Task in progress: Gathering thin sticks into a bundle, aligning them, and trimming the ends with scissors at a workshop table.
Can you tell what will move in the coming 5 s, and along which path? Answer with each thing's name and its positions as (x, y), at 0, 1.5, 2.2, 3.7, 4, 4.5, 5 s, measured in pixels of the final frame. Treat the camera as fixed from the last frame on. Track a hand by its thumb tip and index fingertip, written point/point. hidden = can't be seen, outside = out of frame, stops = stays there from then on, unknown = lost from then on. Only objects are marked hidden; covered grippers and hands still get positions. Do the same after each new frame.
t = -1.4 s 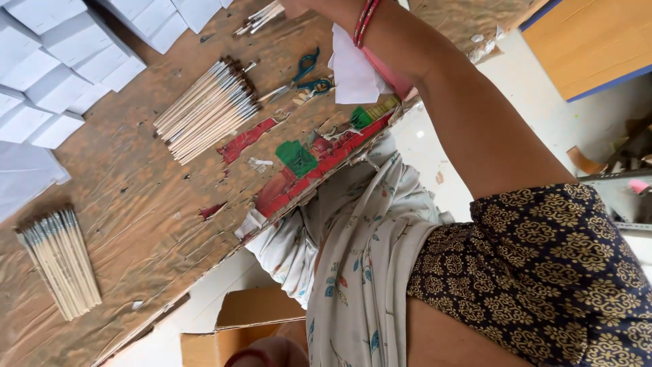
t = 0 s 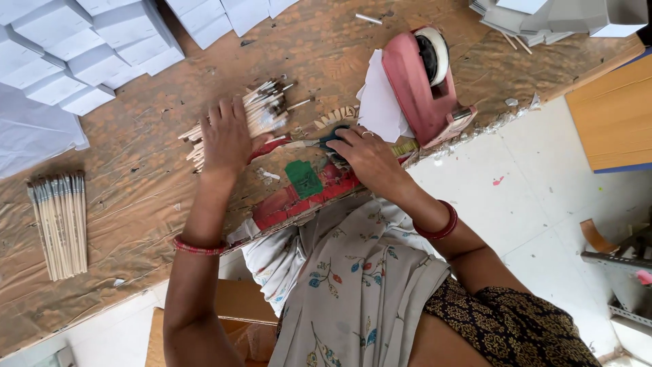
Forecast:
bundle of thin wooden paintbrushes: (240, 122) (239, 123) (224, 141) (199, 92) stops
teal-handled scissors: (326, 142) (360, 132) stops
left hand: (270, 140)/(234, 102) (256, 131)/(232, 116) (261, 151)/(253, 133) (219, 105)/(197, 88) (218, 109)/(197, 93) (214, 108)/(193, 92) (220, 108)/(201, 94)
right hand: (349, 154)/(333, 141) (231, 173)/(245, 67) (238, 157)/(225, 72) (221, 98)/(216, 93) stops

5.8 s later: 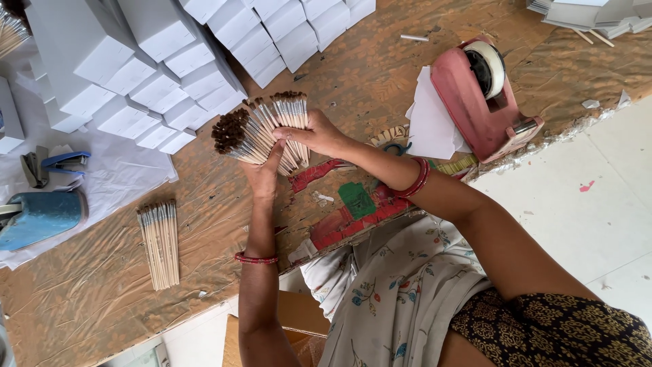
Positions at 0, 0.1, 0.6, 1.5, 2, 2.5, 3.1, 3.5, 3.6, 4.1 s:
bundle of thin wooden paintbrushes: (264, 131) (263, 132) (262, 132) (260, 135) (264, 136) (247, 141) (247, 146) (263, 135) stops
left hand: (282, 142)/(269, 130) (283, 141)/(269, 130) (279, 142)/(263, 130) (284, 147)/(273, 133) (276, 144)/(262, 132) (263, 140)/(247, 130) (262, 144)/(244, 127) (272, 144)/(258, 132) stops
right hand: (279, 131)/(275, 130) (279, 132)/(276, 131) (280, 134)/(278, 123) (285, 128)/(279, 104) (279, 136)/(277, 124) (283, 122)/(279, 105) (283, 142)/(282, 132) (281, 148)/(280, 130) stops

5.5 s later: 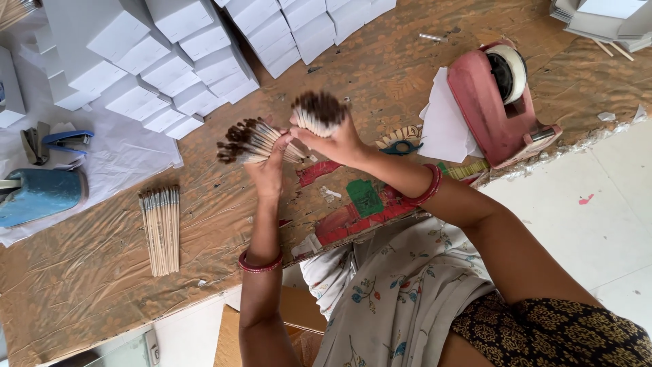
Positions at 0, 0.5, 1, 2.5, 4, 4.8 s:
bundle of thin wooden paintbrushes: (280, 133) (279, 126) (278, 126) (289, 146) (287, 123) (290, 121)
right hand: (293, 140)/(292, 127) (290, 136)/(289, 119) (291, 132)/(288, 117) (294, 161)/(289, 157) (296, 132)/(297, 104) (293, 139)/(291, 119)

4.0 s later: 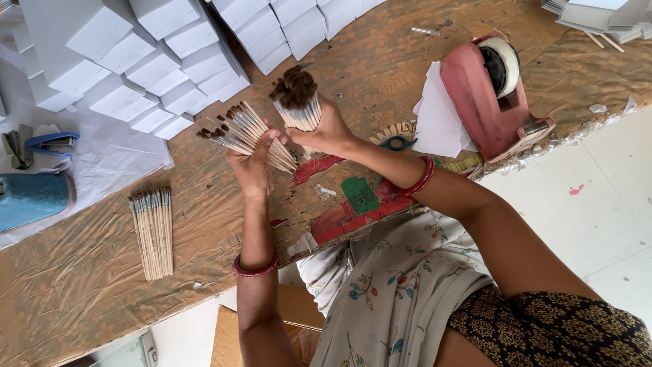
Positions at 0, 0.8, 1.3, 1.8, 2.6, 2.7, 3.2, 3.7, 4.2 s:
bundle of thin wooden paintbrushes: (277, 122) (281, 121) (278, 120) (275, 150) (275, 129) (278, 126) (289, 160) (297, 156) (279, 137)
left hand: (271, 133)/(265, 124) (267, 133)/(266, 124) (272, 133)/(269, 127) (256, 129)/(253, 107) (269, 136)/(264, 126) (255, 133)/(251, 119) (260, 131)/(260, 108) (263, 133)/(262, 107) (306, 152)/(292, 128)
right hand: (287, 132)/(288, 103) (284, 139)/(282, 119) (283, 139)/(284, 97) (284, 149)/(281, 121) (285, 129)/(285, 102) (287, 129)/(289, 99) (290, 164)/(272, 166) (291, 170)/(281, 165) (296, 178)/(281, 147)

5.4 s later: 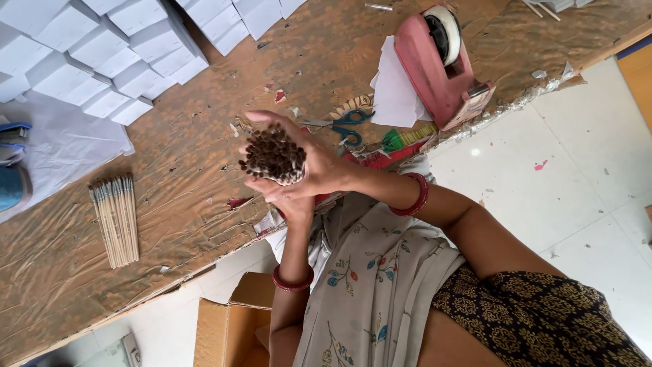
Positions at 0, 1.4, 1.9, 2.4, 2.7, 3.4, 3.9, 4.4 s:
bundle of thin wooden paintbrushes: (275, 158) (306, 128) (297, 126) (302, 142) stops
teal-handled scissors: (340, 125) (330, 143) (339, 145) (376, 163) (382, 164) (359, 194) (322, 227) (323, 227)
single wooden paintbrush: hidden hidden hidden hidden hidden (268, 199) (267, 233) (266, 235)
left hand: (302, 157)/(264, 154) (295, 136)/(291, 118) (323, 150)/(297, 100) (335, 165)/(324, 122) (337, 161)/(334, 150) (283, 203)/(278, 181) (266, 222)/(272, 203) (273, 222)/(277, 207)
right hand: (272, 193)/(258, 117) (357, 160)/(345, 151) (354, 172)/(349, 159) (403, 178)/(394, 154) (411, 173)/(399, 153) (372, 214)/(363, 178) (348, 241)/(332, 211) (350, 240)/(331, 211)

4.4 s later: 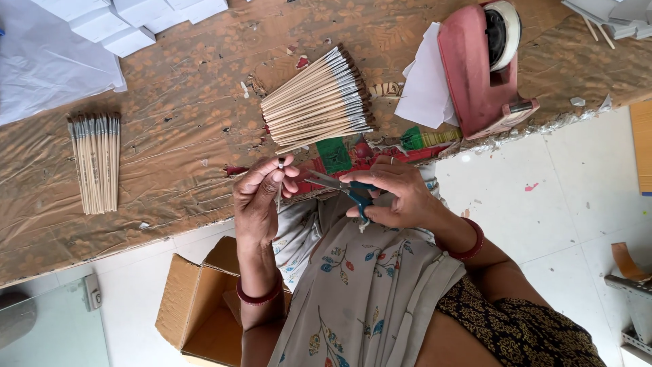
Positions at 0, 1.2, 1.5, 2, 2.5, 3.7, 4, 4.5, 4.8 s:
teal-handled scissors: (347, 189) (339, 186) (341, 183) (372, 164) (377, 164) (348, 179) stops
single wooden paintbrush: (279, 187) (276, 185) (274, 182) (192, 146) stops
single wooden paintbrush: hidden hidden hidden (294, 143) (300, 152) (285, 168) (283, 168) (283, 170) (277, 170)
left hand: (279, 174)/(285, 159) (297, 179)/(302, 166) (289, 173)/(293, 164) (340, 141)/(344, 119) (344, 143)/(349, 126) (291, 161)/(296, 149) (297, 163)/(300, 151) (306, 170)/(307, 157) (289, 160)/(297, 147)
right hand: (355, 208)/(345, 175) (349, 206)/(335, 170) (353, 199)/(339, 168) (367, 186)/(371, 151) (375, 186)/(380, 151) (357, 201)/(346, 167) (354, 199)/(345, 162) (354, 196)/(344, 161) (354, 202)/(348, 163)

